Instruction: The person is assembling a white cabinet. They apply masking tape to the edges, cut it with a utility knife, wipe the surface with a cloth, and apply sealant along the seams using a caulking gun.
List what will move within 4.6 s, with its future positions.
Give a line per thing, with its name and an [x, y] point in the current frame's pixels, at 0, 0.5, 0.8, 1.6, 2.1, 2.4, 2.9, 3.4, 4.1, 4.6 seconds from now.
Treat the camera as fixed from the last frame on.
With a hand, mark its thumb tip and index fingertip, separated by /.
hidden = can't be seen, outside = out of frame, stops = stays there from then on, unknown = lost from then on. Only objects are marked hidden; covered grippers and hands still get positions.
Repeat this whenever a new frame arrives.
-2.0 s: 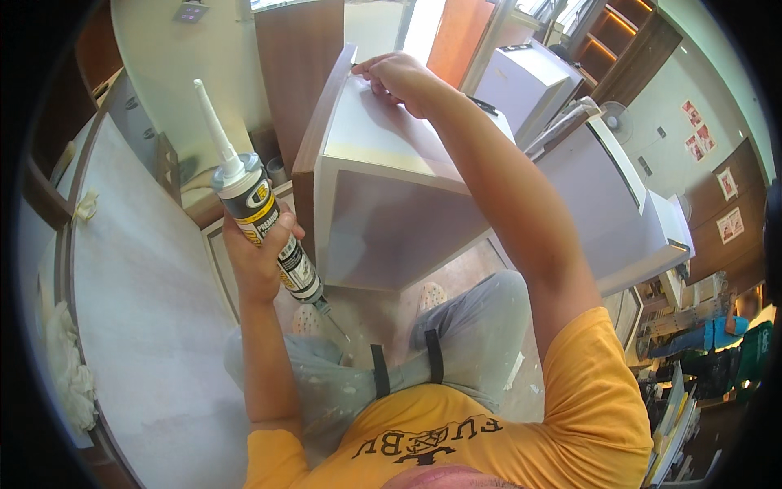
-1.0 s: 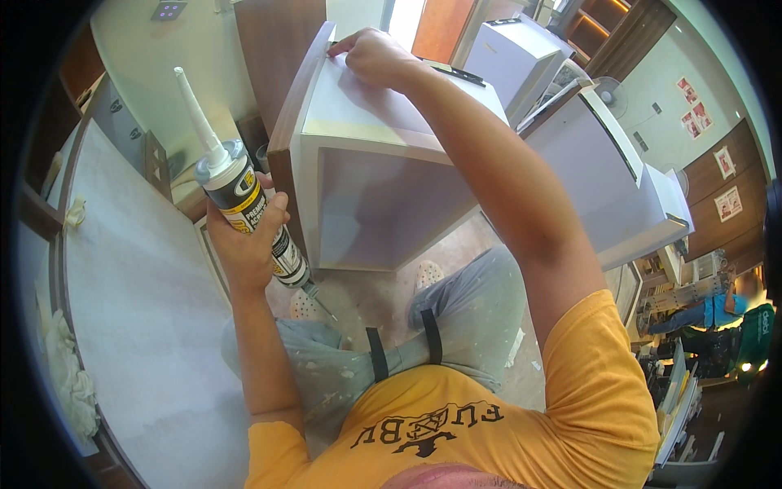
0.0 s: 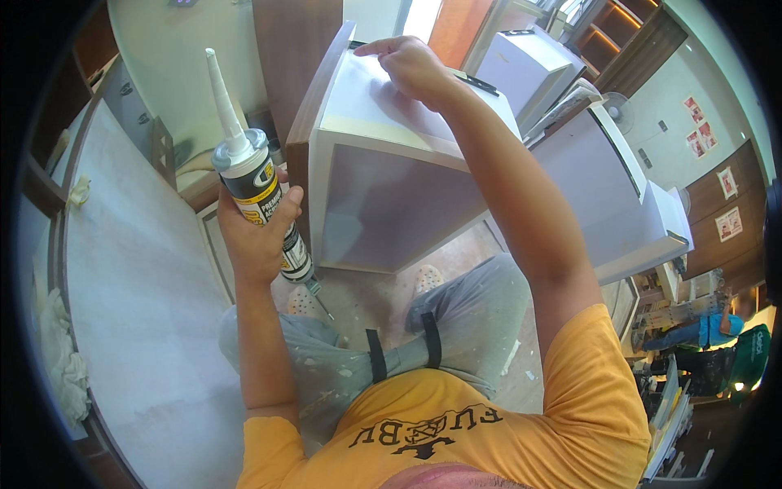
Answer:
left hand: [293, 190]/[265, 159] [298, 191]/[266, 163] [299, 193]/[269, 164] [298, 190]/[270, 163] [291, 176]/[270, 163] [293, 170]/[270, 164] [294, 170]/[270, 165] stops
right hand: [389, 65]/[360, 58] [380, 57]/[351, 50] [359, 53]/[354, 56] [367, 54]/[352, 54] [367, 71]/[351, 74] [367, 84]/[346, 83] [354, 113]/[336, 101] [372, 116]/[347, 101] [361, 43]/[349, 48] [360, 71]/[351, 72]

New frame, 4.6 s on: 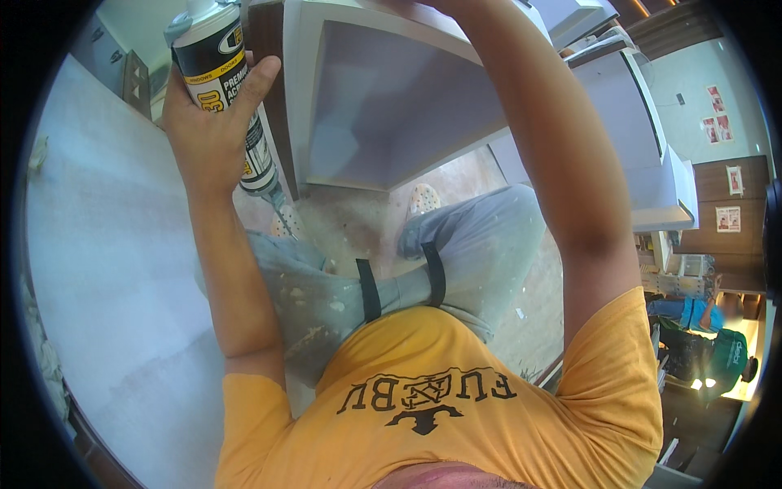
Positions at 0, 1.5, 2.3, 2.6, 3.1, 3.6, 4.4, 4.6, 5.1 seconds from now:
caulking gun with sealant tube: [237, 120] [242, 113] [225, 126] [228, 130] [234, 122] [229, 124] [162, 202] [159, 204] [67, 305]
left hand: [276, 62]/[230, 48] [277, 61]/[234, 50] [263, 68]/[220, 59] [267, 65]/[227, 58] [272, 65]/[230, 53] [252, 72]/[221, 54] [171, 168]/[154, 168] [171, 172]/[148, 168] unknown
right hand: outside [353, 47]/[325, 29] outside outside [338, 9]/[337, 20] [455, 96]/[384, 50] [449, 242]/[383, 182] [502, 223]/[444, 116] [428, 315]/[419, 113]

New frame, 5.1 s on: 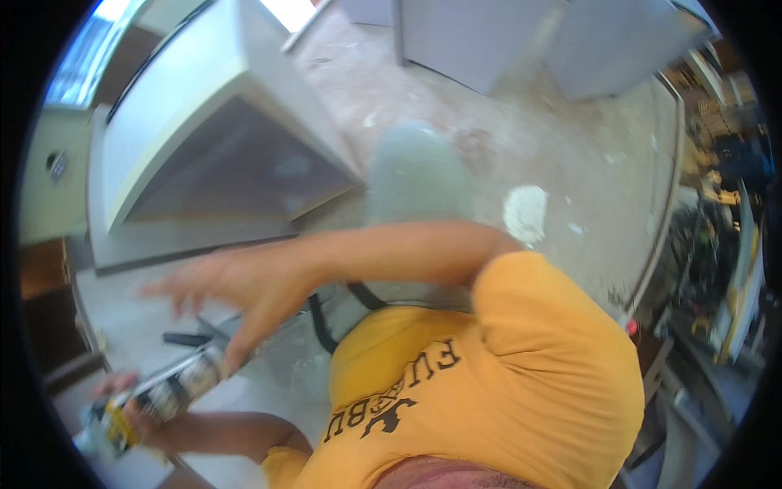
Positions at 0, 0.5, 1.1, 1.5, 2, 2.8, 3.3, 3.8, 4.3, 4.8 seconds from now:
caulking gun with sealant tube: [156, 401] [181, 169] [536, 232] [524, 242] [520, 246] [531, 237] [531, 237] [531, 237] hidden hidden
crumpled white cloth: [141, 432] [141, 432] [141, 432] [141, 432] [141, 432] [169, 375] [224, 295] [223, 303] [180, 322] [72, 338]
right hand: [238, 370]/[138, 289] [343, 316]/[306, 122] [520, 260]/[556, 248] [509, 268]/[542, 260] [527, 225]/[558, 217] [209, 228]/[178, 173] [219, 286]/[180, 261] [226, 311]/[229, 300] [233, 362]/[213, 343] [66, 162]/[89, 137]

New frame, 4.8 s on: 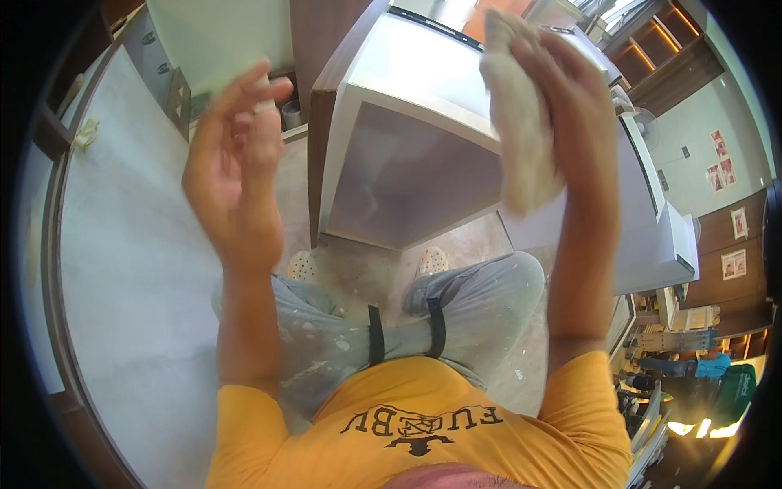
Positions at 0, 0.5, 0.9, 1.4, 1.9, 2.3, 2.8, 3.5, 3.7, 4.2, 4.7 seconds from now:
crumpled white cloth: [519, 120] [427, 44] [434, 65] [464, 248] [310, 298] [216, 285] [38, 235] [48, 259] stops
white cabinet drawer with brown front: [415, 132] [415, 132] [415, 132] [415, 132] [415, 132] [415, 132] [415, 132] [405, 126] [408, 120] [396, 114] [411, 145]
left hand: [276, 118]/[270, 69] [315, 121]/[314, 95] [311, 116]/[318, 93] [237, 149]/[258, 113] [256, 316]/[291, 239] [168, 281]/[187, 250] unknown
right hand: [514, 35]/[498, 43] [393, 4]/[395, 11] [388, 29]/[397, 30] [450, 209]/[433, 188] [343, 286]/[327, 254] [410, 280]/[416, 272] [411, 279]/[410, 270] [492, 179]/[507, 159] [498, 164]/[513, 142] [510, 136]/[525, 106] [529, 149]/[538, 128]

